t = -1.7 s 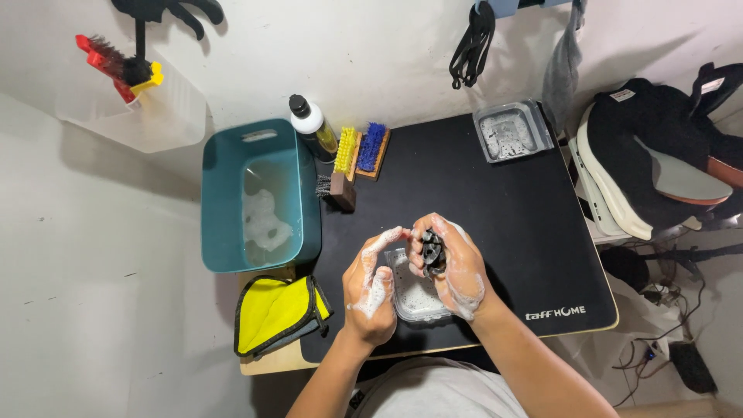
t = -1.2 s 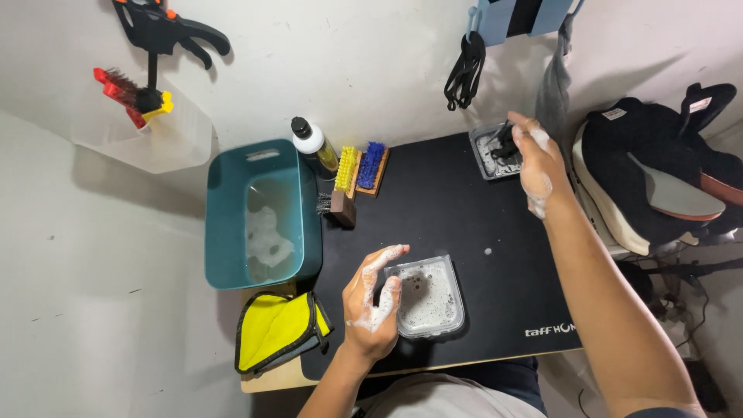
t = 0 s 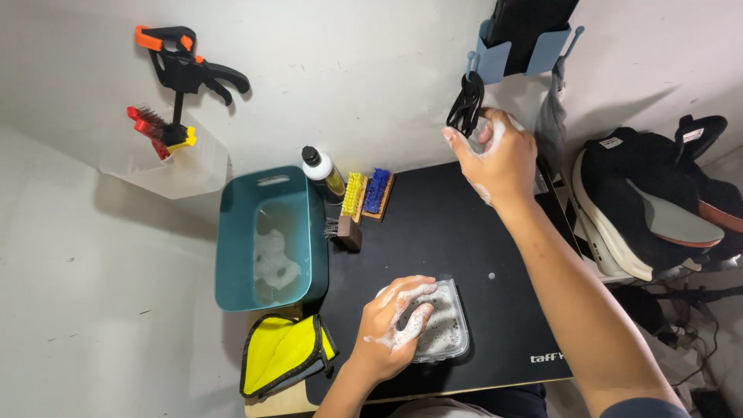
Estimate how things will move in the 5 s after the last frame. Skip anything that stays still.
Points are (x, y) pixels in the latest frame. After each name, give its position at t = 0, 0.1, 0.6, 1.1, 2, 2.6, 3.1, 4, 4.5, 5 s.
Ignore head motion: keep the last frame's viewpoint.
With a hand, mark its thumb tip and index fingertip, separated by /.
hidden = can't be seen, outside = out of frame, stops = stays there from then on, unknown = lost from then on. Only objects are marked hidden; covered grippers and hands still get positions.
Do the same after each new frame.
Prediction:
black shoelace: (466, 104) (464, 100) (460, 101) (451, 80) (461, 160) (448, 144) (440, 298) (418, 315) (407, 315) (408, 324)
left hand: (427, 307)/(432, 291) (426, 309)/(430, 294) (412, 317)/(416, 307) (408, 326)/(414, 311) (468, 103)/(474, 114) (463, 73)/(468, 83) (438, 298)/(440, 262) (407, 339)/(404, 312) (403, 346)/(399, 317) (391, 342)/(391, 326)
right hand: (450, 132)/(480, 126) (445, 119)/(474, 136) (467, 92)/(478, 122) (456, 90)/(460, 87) (465, 228)/(465, 223) (452, 206)/(449, 206) (460, 289)/(449, 279) (434, 310)/(438, 306) (415, 335)/(415, 312) (433, 332)/(420, 311)

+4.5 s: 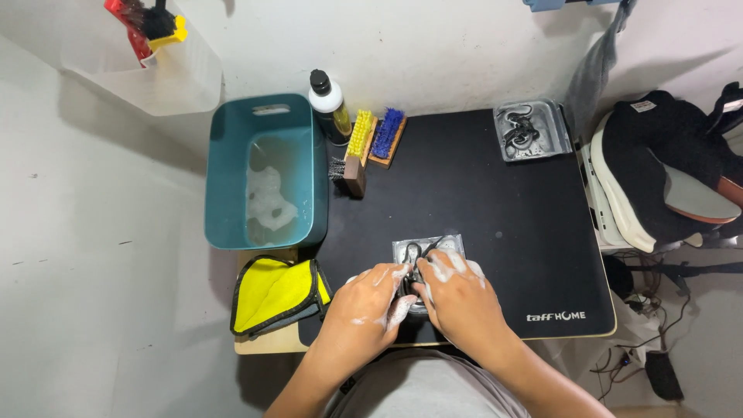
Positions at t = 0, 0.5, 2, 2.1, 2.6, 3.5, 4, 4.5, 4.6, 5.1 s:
black shoelace: (416, 269) (416, 278) (413, 268) (412, 262) (421, 265) (426, 265) (437, 267) stops
left hand: (411, 300)/(409, 270) (398, 295)/(398, 278) (379, 277)/(404, 262) (377, 276)/(402, 260) (395, 274)/(411, 274) (411, 279)/(419, 264) (420, 287)/(435, 282) (429, 290)/(436, 290) (433, 289)/(444, 276) (426, 284)/(438, 271)
right hand: (419, 289)/(421, 267) (438, 288)/(427, 266) (442, 283)/(421, 260) (449, 286)/(420, 251) (457, 306)/(429, 273) (457, 296)/(441, 286) (458, 289)/(458, 287) (459, 288)/(458, 288) (460, 287)/(458, 287) (453, 290)/(456, 277)

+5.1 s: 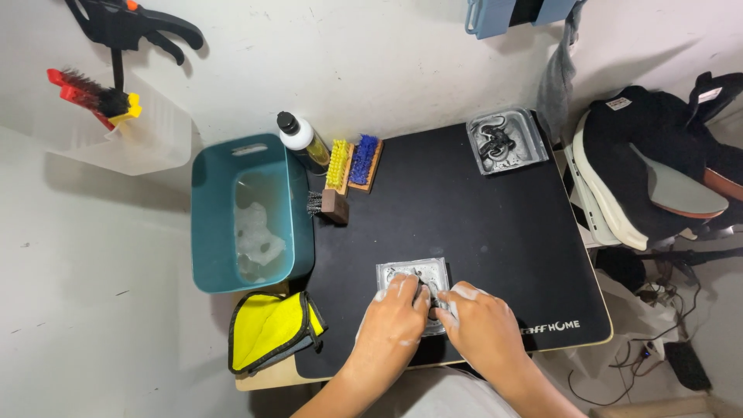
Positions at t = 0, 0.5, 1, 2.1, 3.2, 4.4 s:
black shoelace: (423, 288) (424, 290) (418, 285) (396, 298) stops
left hand: (409, 309)/(419, 295) (405, 308)/(413, 308) (403, 321)/(411, 323) (376, 315)/(389, 302) (374, 319)/(390, 298) (367, 321)/(383, 303)
right hand: (439, 311)/(441, 297) (437, 308)/(441, 298) (436, 307)/(442, 297) (406, 303)/(396, 273) (424, 315)/(401, 293) (424, 310)/(404, 295)

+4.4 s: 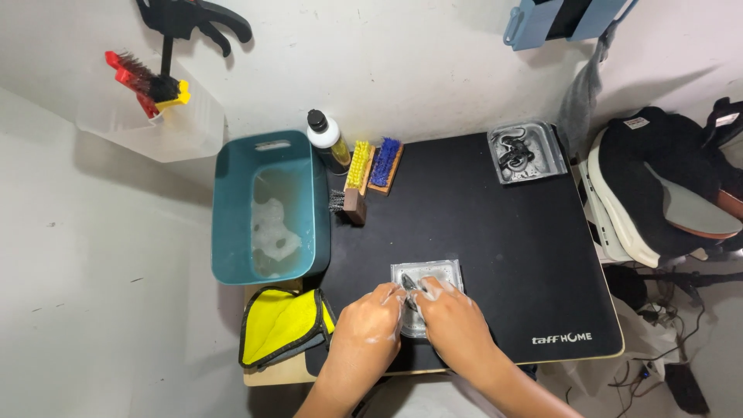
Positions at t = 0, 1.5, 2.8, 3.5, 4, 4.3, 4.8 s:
black shoelace: (410, 294) (434, 294) stops
left hand: (384, 320)/(402, 303) (412, 321)/(426, 321) (411, 323)/(425, 307) (420, 313)/(433, 304) (423, 314)/(436, 291) (428, 305)/(433, 307) (414, 318)/(425, 317)
right hand: (438, 313)/(419, 297) (457, 297)/(459, 299) stops

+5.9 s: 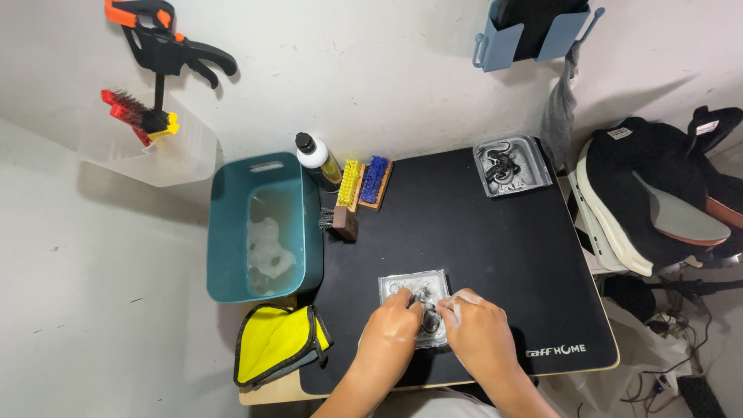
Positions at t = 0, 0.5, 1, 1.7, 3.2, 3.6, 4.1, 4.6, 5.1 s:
black shoelace: (423, 309) (427, 306) (410, 309) (393, 298) (391, 308) (392, 307) (391, 305) (393, 307) (397, 307)
left hand: (399, 326)/(406, 328) (413, 317)/(423, 313) (383, 314)/(400, 299) (374, 307)/(381, 291) (380, 302)/(381, 293) (375, 298)/(374, 291) (377, 298)/(376, 290) (379, 300)/(378, 292) (382, 305)/(380, 297)
right hand: (443, 308)/(445, 312) (443, 311)/(447, 315) (423, 313)/(425, 299) (418, 315)/(403, 292) (415, 318)/(408, 321) (429, 315)/(406, 306) (424, 316)/(406, 312) (425, 315)/(405, 305) (426, 317)/(416, 314)

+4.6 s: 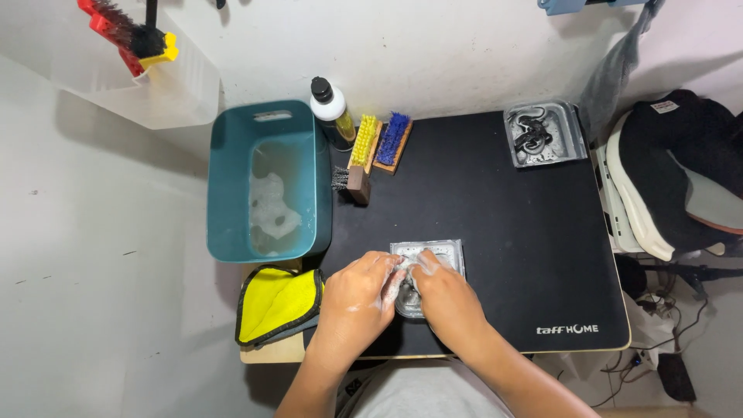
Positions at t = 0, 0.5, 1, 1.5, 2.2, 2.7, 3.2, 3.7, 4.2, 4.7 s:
black shoelace: (409, 281) (413, 281) (413, 281) (408, 275) (412, 280) (410, 281) (415, 283) (422, 292) (414, 279) (418, 288)
left hand: (397, 274)/(396, 265) (400, 280)/(398, 271) (400, 284)/(398, 274) (399, 283)/(398, 274) (401, 284)/(398, 275) (402, 287)/(400, 277) (407, 292)/(404, 268) (421, 302)/(430, 263) (426, 278)/(435, 256) (412, 279)/(426, 288)
right hand: (439, 290)/(418, 278) (440, 292)/(429, 288) (437, 293)/(425, 273) (439, 302)/(413, 266) (428, 292)/(421, 267) (424, 292)/(419, 265) (437, 281)/(425, 271) (444, 290)/(431, 280) (440, 295)/(421, 275) (448, 286)/(444, 286)

